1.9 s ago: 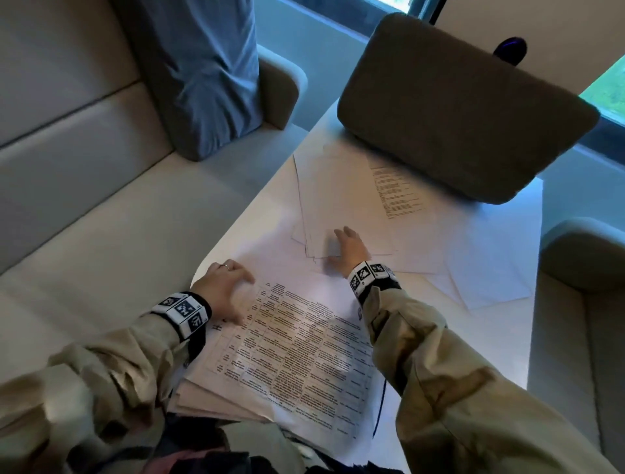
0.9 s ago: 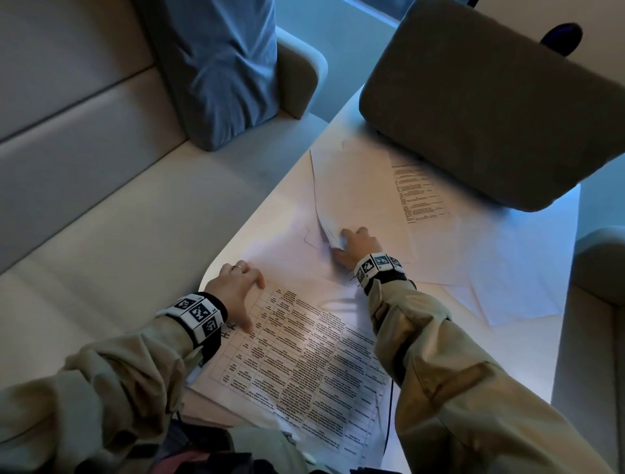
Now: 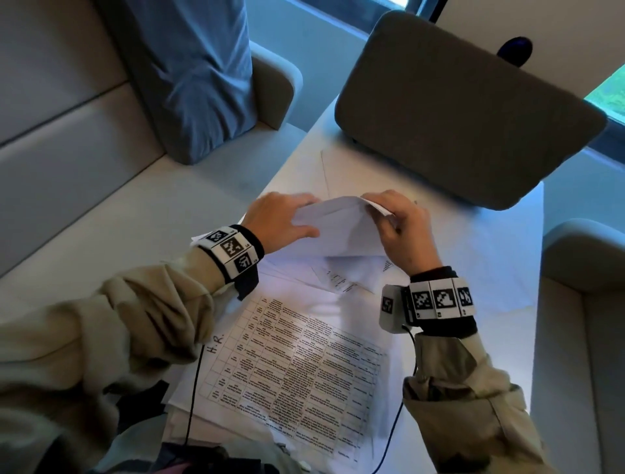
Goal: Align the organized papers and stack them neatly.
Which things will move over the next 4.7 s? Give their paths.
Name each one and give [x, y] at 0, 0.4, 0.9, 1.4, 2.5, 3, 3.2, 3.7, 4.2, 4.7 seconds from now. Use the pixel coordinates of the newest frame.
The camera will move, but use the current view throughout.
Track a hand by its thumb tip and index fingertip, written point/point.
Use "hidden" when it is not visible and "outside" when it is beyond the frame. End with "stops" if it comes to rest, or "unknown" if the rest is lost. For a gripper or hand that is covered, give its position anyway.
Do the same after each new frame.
bunch of blank white sheets: [337, 227] [342, 214] [373, 213] [351, 205] [304, 172] [273, 170] [284, 164] [340, 122] [327, 297] hidden
bunch of printed sheets: [400, 203] [400, 203] [400, 203] [400, 203] [334, 294] [416, 216] [438, 192] [371, 211] [332, 268] [279, 361]
left hand: [319, 233]/[316, 203] [308, 215]/[283, 226] [294, 196]/[292, 191] [326, 218]/[338, 206] [269, 163]/[260, 131] [240, 171]/[245, 120] [281, 180]/[286, 156] [339, 227]/[330, 196] [281, 254]/[219, 188] [215, 321]/[196, 320]
right hand: [375, 209]/[362, 199] [388, 249]/[412, 215] [473, 244]/[475, 245] [352, 247]/[341, 231] [354, 300]/[403, 297] [464, 252]/[459, 264] [468, 241]/[462, 245] [380, 283]/[426, 291] [398, 341]/[400, 334] [370, 372]/[405, 367]

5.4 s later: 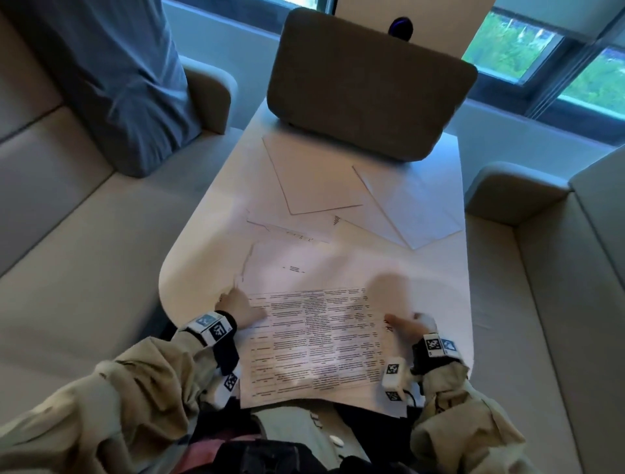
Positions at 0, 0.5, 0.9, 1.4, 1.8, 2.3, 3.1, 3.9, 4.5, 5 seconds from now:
bunch of printed sheets: [312, 342] [337, 341] stops
bunch of blank white sheets: [402, 205] [402, 205] [402, 205] [400, 204] [395, 198] [407, 194] [278, 98] [254, 93] [269, 57] [342, 140]
white sheet of paper: [312, 176] [312, 176] [312, 176] [312, 176] [312, 176] [312, 176] [312, 176] [315, 161] [320, 116] [345, 129]
left hand: [268, 314]/[247, 307] [321, 302]/[312, 267] [325, 307]/[312, 270] [327, 308]/[316, 273] [348, 260]/[331, 227] [410, 187]/[396, 179] [263, 86]/[252, 104] [231, 85]/[226, 84] [253, 86]/[262, 78] [316, 135]/[313, 118]
right hand: [382, 318]/[398, 323] [408, 289]/[413, 275] [409, 254]/[415, 231] [418, 230]/[413, 228] [442, 197]/[430, 191] [459, 149]/[453, 145] [350, 199]/[362, 186] [348, 171]/[355, 163] [370, 85]/[367, 81] [388, 105]/[394, 106]

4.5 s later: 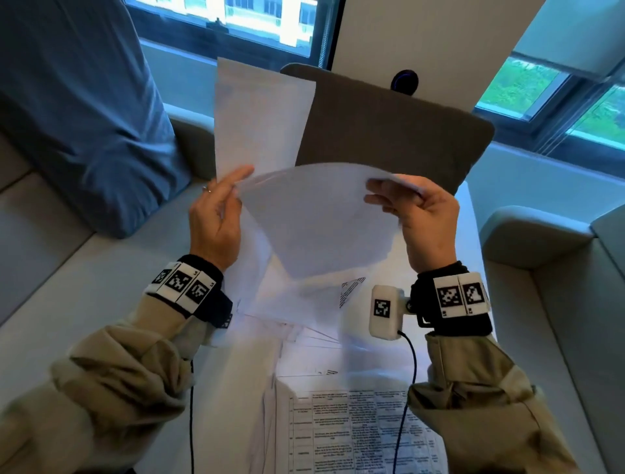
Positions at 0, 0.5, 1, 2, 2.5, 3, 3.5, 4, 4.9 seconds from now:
bunch of blank white sheets: [259, 132] [348, 221] [362, 210] [362, 407] [339, 416] stops
white sheet of paper: [322, 215] [355, 233] [377, 239] [385, 435] [380, 437] hidden hidden hidden hidden
bunch of loose white papers: [308, 298] [308, 298] [308, 298] [308, 298] [308, 298] [308, 298] [303, 260] [301, 256] [260, 249]
left hand: [236, 189]/[248, 173] [318, 248]/[313, 224] [341, 255]/[292, 207] [290, 455]/[277, 455] [287, 402]/[277, 394] [252, 288]/[236, 274] [262, 302]/[230, 275] [250, 265]/[243, 253] [219, 239]/[227, 252]
right hand: [385, 185]/[382, 179] [409, 206]/[415, 201] [387, 311]/[376, 299] [459, 432]/[480, 401] [431, 391]/[428, 377] [356, 304]/[370, 300] [323, 286]/[359, 284] [336, 260]/[369, 258] [274, 299]/[285, 301]

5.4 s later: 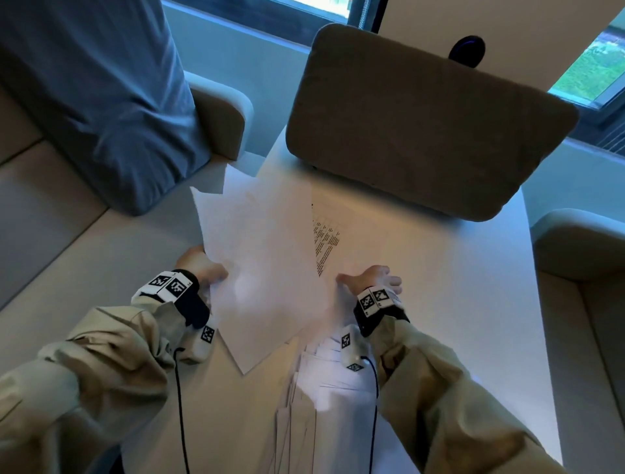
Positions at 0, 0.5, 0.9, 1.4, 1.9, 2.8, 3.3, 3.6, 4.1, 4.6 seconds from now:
bunch of loose white papers: [264, 264] [267, 266] [277, 255] [308, 247] [284, 279] [315, 188] [352, 160] [434, 314] [398, 447] [391, 441]
white sheet of paper: hidden hidden hidden hidden hidden [274, 300] [274, 300] [274, 300] [274, 300] [363, 339]
left hand: [224, 276]/[220, 266] [224, 275]/[219, 256] [206, 269]/[213, 258] [224, 248]/[223, 245] [261, 267]/[223, 236] [275, 195]/[264, 179] [330, 212]/[310, 203] [311, 291]/[298, 282] [272, 307]/[229, 303] [261, 310]/[248, 305]
right hand: [340, 276]/[382, 279] [335, 279]/[351, 278] [373, 236]/[374, 239] [375, 229]/[386, 225] [323, 281]/[353, 277] [332, 226]/[342, 220] [420, 274]/[420, 263] [522, 378]/[496, 355] outside outside/[503, 446]

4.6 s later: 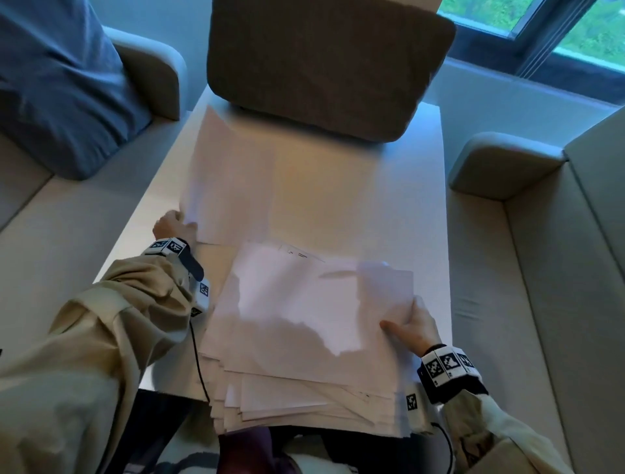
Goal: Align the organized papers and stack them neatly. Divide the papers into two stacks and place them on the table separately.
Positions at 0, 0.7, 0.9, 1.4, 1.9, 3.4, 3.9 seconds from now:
large pile of papers: [312, 337] [312, 337] [312, 337] [344, 360] [268, 313] [109, 287] [109, 287]
bunch of loose white papers: [317, 318] [324, 338] hidden hidden hidden hidden hidden
white sheet of paper: [229, 186] [367, 252] [377, 338] [353, 359] [269, 308] [168, 269] [179, 261]
left hand: [195, 226]/[184, 225] [249, 179]/[248, 169] [280, 238]/[267, 211] [280, 328]/[257, 292] [226, 285]/[202, 254] [168, 255]/[141, 236] [171, 257]/[160, 250]
right hand: [384, 324]/[401, 305] [420, 296]/[419, 297] [443, 296]/[420, 310] [379, 356]/[402, 343] [326, 309]/[354, 293] [317, 293]/[336, 291] [310, 270]/[332, 263]

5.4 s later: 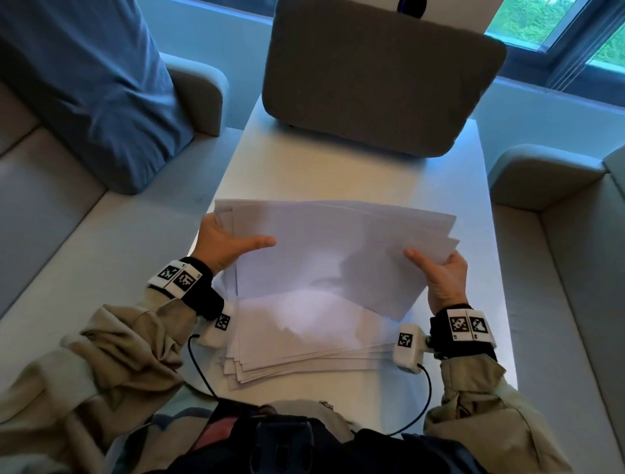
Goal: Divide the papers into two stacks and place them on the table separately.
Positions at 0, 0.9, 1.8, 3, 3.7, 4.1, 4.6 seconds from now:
aligned stack of white papers: [337, 252] [365, 210] [344, 227] [329, 137] [333, 122] [359, 122] [482, 74]
left hand: [277, 241]/[258, 218] [296, 195]/[293, 177] [317, 166]/[295, 122] [316, 112]/[297, 101] [299, 93]/[292, 98] [331, 171]/[321, 160] [404, 141]/[395, 134]
right hand: [405, 253]/[417, 237] [414, 204]/[418, 213] [410, 184]/[449, 157] [351, 137]/[370, 121] [378, 178]/[371, 187] [407, 178]/[404, 180] [480, 144]/[493, 135]

